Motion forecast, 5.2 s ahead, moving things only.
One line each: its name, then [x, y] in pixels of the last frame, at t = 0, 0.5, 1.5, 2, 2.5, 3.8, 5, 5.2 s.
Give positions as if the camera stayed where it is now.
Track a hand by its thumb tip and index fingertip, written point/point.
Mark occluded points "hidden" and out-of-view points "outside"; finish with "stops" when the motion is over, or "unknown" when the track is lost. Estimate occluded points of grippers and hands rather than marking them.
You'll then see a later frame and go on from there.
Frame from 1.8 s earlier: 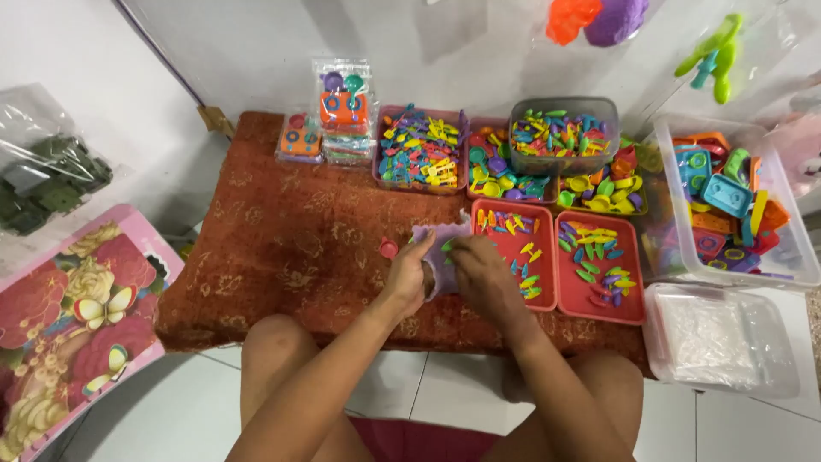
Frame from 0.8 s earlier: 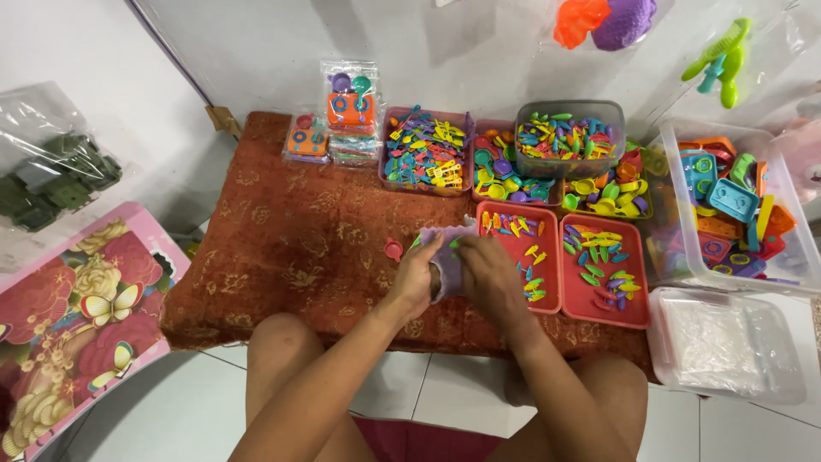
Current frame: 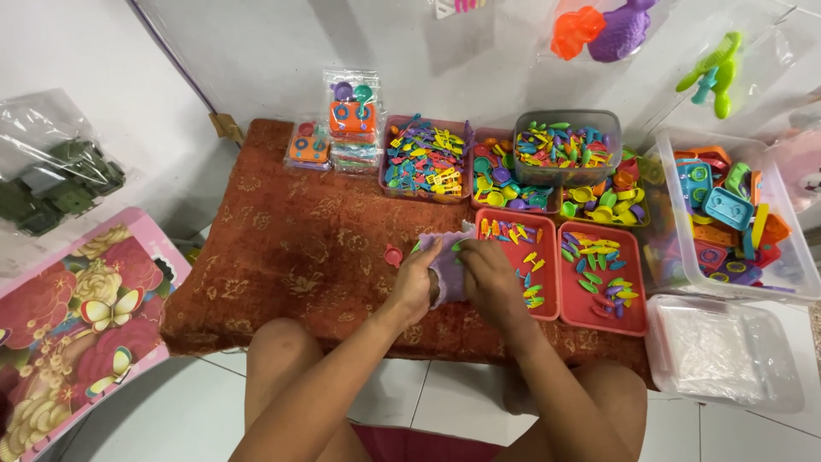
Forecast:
green toy vegetable pair: [455, 249] [436, 261] [441, 258] [462, 266] hidden hidden [459, 240] [460, 242]
left hand: [435, 239]/[444, 248] [433, 239]/[442, 251] [445, 248]/[438, 254] [466, 245]/[456, 265] [464, 238]/[458, 267] [455, 235]/[462, 254] [460, 259]/[455, 252] [464, 259]/[457, 251]
right hand: [465, 257]/[456, 257] [447, 275]/[436, 273] [473, 257]/[476, 251] [466, 251]/[465, 244] [462, 260]/[458, 253] [452, 270]/[455, 261] [470, 256]/[464, 253] [469, 261]/[464, 256]

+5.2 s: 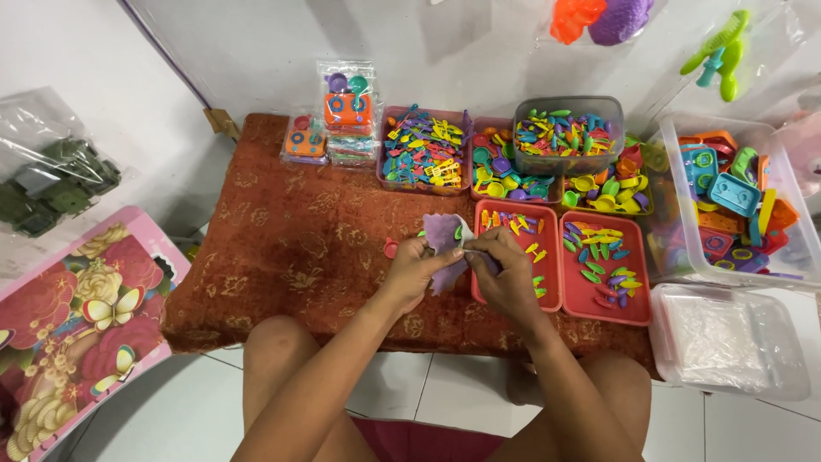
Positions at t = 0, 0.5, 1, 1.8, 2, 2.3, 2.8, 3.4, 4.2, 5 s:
green toy vegetable pair: [458, 234] [461, 234] [461, 235] [458, 243] [457, 245] [456, 248] [453, 248] [452, 246] [443, 255] [455, 245]
left hand: [462, 251]/[456, 243] [465, 253]/[459, 245] [461, 252]/[456, 248] [458, 242]/[459, 241] [458, 241]/[461, 243] [453, 237]/[455, 242] [450, 237]/[453, 247] [443, 233]/[445, 239] stops
right hand: [467, 253]/[462, 248] [468, 253]/[463, 248] [469, 252]/[464, 247] [461, 254]/[458, 246] [465, 248]/[460, 242] [462, 249]/[457, 240] [457, 249]/[452, 241] [466, 238]/[464, 234] [451, 256]/[447, 258] [462, 246]/[457, 249]

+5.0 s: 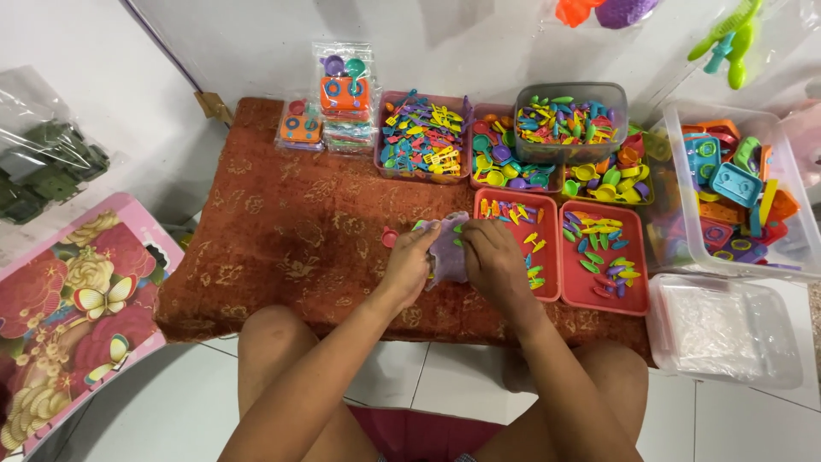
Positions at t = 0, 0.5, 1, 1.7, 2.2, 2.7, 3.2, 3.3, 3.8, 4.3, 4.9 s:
purple cloth: [446, 250] [444, 252] [437, 232] [413, 209] [422, 215] [421, 222] [451, 254] [451, 253] [445, 241] stops
green toy vegetable pair: [458, 235] [444, 248] [451, 238] [436, 266] [436, 266] [436, 266] hidden hidden hidden hidden hidden
blue toy vegetable pair: hidden hidden hidden [490, 235] [490, 235] [495, 230] [470, 240] [470, 237] [456, 232] stops
left hand: [440, 219]/[448, 232] [441, 220]/[450, 239] [425, 211]/[441, 220] [405, 200]/[402, 192] [409, 201]/[410, 191] [404, 209]/[408, 201] [443, 228]/[447, 228] [442, 223]/[446, 224] [440, 221]/[452, 221] [435, 221]/[451, 223] [443, 225]/[450, 235]
right hand: [465, 236]/[460, 239] [448, 249]/[443, 252] [452, 244]/[451, 244] [449, 252]/[451, 245] [515, 237]/[512, 233] [500, 230]/[501, 225] [475, 238]/[472, 227] [480, 240]/[475, 233] [463, 238]/[457, 233] [454, 242]/[454, 233] [455, 242]/[449, 238]

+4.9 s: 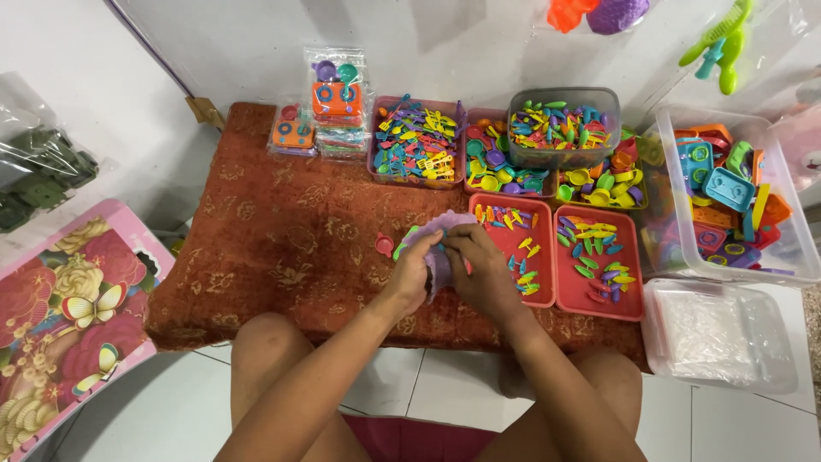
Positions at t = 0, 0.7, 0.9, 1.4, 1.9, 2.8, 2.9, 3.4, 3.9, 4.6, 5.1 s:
purple cloth: [439, 249] [442, 254] [439, 253] [441, 253] [437, 251] [435, 251] [437, 250] [433, 254] [425, 247] [389, 251] [388, 262]
left hand: [435, 231]/[442, 241] [439, 225]/[450, 233] [433, 230]/[442, 236] [437, 222]/[446, 237] [430, 223]/[440, 236] [428, 225]/[441, 228] [436, 225]/[447, 227] [438, 219]/[436, 218] [417, 211]/[425, 216] [383, 244]/[358, 229] [385, 272]/[366, 266]
right hand: [447, 248]/[441, 244] [459, 240]/[451, 238] [452, 251]/[443, 246] [455, 247]/[447, 241] [448, 255]/[438, 244] [449, 251]/[440, 241] [452, 252]/[442, 239] [452, 245]/[445, 233] [459, 233]/[460, 226] [576, 240]/[579, 228] [670, 313]/[679, 304]

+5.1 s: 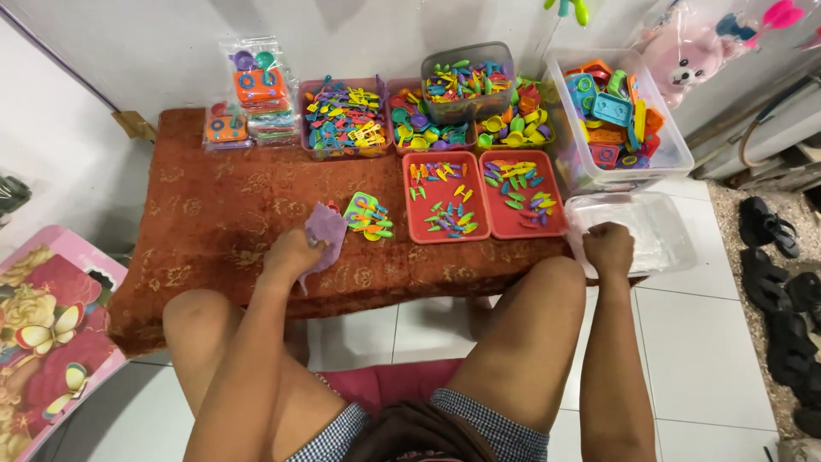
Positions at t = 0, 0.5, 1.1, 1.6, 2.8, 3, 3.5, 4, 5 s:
purple cloth: [323, 236] [326, 249] [293, 253] stops
green toy stove: [363, 212] [363, 212] [363, 212] [363, 212] [363, 212] [363, 212] [353, 221] [366, 204] [400, 161]
clear plastic bag: hidden [635, 230] [625, 238] [624, 233] [357, 198] [335, 192] [326, 185] [349, 191] [374, 217]
left hand: [323, 247]/[306, 248] [331, 245]/[309, 237] [359, 240]/[340, 220] [371, 238]/[350, 213] [345, 203]/[341, 195] [327, 197]/[320, 185] [320, 186]/[324, 175] [348, 199]/[347, 184] [383, 202]/[383, 202]
right hand: [585, 238]/[592, 230] [617, 221]/[627, 228] [601, 232]/[599, 236] [617, 225]/[622, 230] [391, 162]/[385, 171] [368, 210]/[360, 197] [344, 224]/[350, 205] [361, 212]/[351, 190] [419, 155]/[418, 149]

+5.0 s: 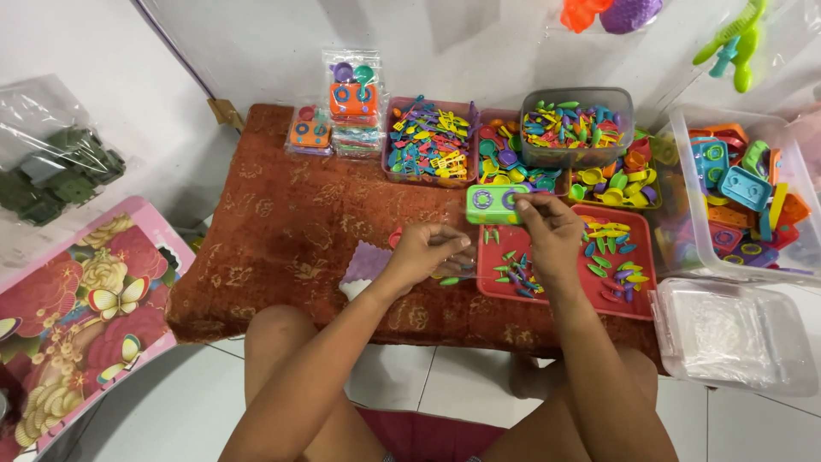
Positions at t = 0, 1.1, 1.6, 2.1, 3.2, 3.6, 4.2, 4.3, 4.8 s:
green toy stove: [496, 204] [487, 217] [476, 206] [473, 204] [489, 227] [489, 232] [474, 245] [474, 241] [466, 244]
left hand: [468, 244]/[466, 241] [470, 242]/[468, 244] [475, 246]/[471, 243] [470, 242]/[467, 238] [469, 243]/[469, 236] [468, 241]/[470, 237] [465, 230]/[461, 217] stops
right hand: [519, 202]/[519, 194] [509, 214]/[514, 191] [500, 221]/[505, 209] [473, 237]/[493, 208] [507, 218]/[505, 203] [503, 220]/[498, 208] [480, 238]/[487, 222] [477, 238]/[482, 224] [484, 237]/[482, 231]

